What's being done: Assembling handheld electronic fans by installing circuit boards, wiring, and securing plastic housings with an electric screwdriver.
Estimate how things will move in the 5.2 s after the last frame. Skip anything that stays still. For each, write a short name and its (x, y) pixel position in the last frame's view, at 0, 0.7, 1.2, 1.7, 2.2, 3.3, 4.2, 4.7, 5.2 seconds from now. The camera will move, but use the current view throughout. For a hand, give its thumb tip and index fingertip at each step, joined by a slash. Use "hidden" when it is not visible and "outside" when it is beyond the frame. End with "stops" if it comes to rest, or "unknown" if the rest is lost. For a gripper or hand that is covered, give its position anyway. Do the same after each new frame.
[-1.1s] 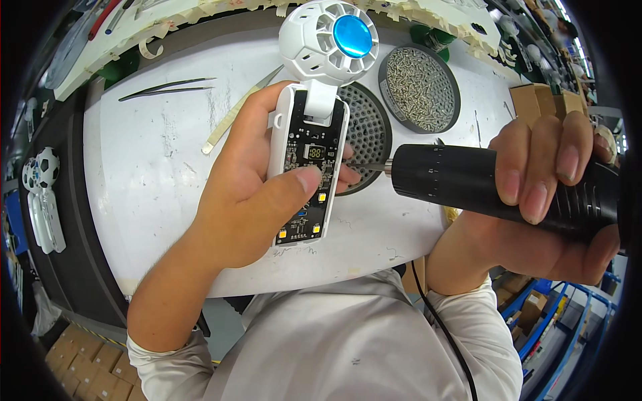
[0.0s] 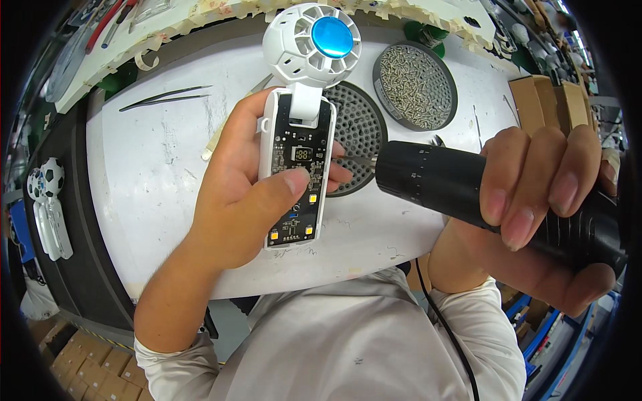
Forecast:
white handheld fan with exposed circuit board: (303, 124) (305, 129) (331, 139) (343, 148) (342, 147) (266, 118) (286, 115) (304, 122) (316, 129)
black electric screwdriver: (487, 192) (469, 194) (505, 220) (482, 226) (470, 239) (478, 178) (476, 188) (487, 243) (476, 282)
left hand: (313, 164)/(295, 94) (314, 169)/(299, 99) (328, 193)/(321, 114) (336, 202)/(334, 123) (338, 208)/(329, 124) (286, 171)/(236, 83) (294, 178)/(260, 89) (296, 162)/(289, 93) (315, 153)/(313, 112)
right hand: (557, 352)/(618, 177) (569, 339)/(596, 199) (578, 334)/(593, 249) (561, 355)/(583, 269) (541, 378)/(573, 292) (570, 339)/(594, 247) (561, 357)/(592, 260) (583, 341)/(607, 242) (560, 380)/(580, 319)

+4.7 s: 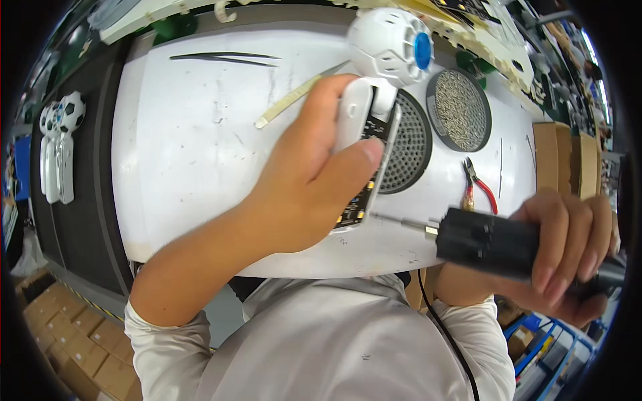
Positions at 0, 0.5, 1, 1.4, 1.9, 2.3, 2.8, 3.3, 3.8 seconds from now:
white handheld fan with exposed circuit board: (375, 114) (385, 123) (383, 125) (381, 122) (382, 121) (381, 122) (384, 118) (383, 115) (274, 60)
black electric screwdriver: (512, 249) (497, 283) (489, 288) (485, 291) (484, 294) (483, 291) (470, 308) (466, 303) (530, 187)
left hand: (366, 148)/(361, 85) (386, 144)/(381, 108) (386, 144)/(381, 110) (386, 142)/(376, 101) (386, 144)/(372, 107) (387, 145)/(372, 107) (389, 145)/(376, 107) (373, 139)/(378, 101) (290, 148)/(294, 43)
right hand: (583, 335)/(603, 255) (565, 369)/(580, 318) (548, 386)/(568, 337) (545, 399)/(565, 353) outside/(556, 361) (542, 399)/(559, 355) outside/(540, 384) outside/(544, 370) (571, 208)/(552, 176)

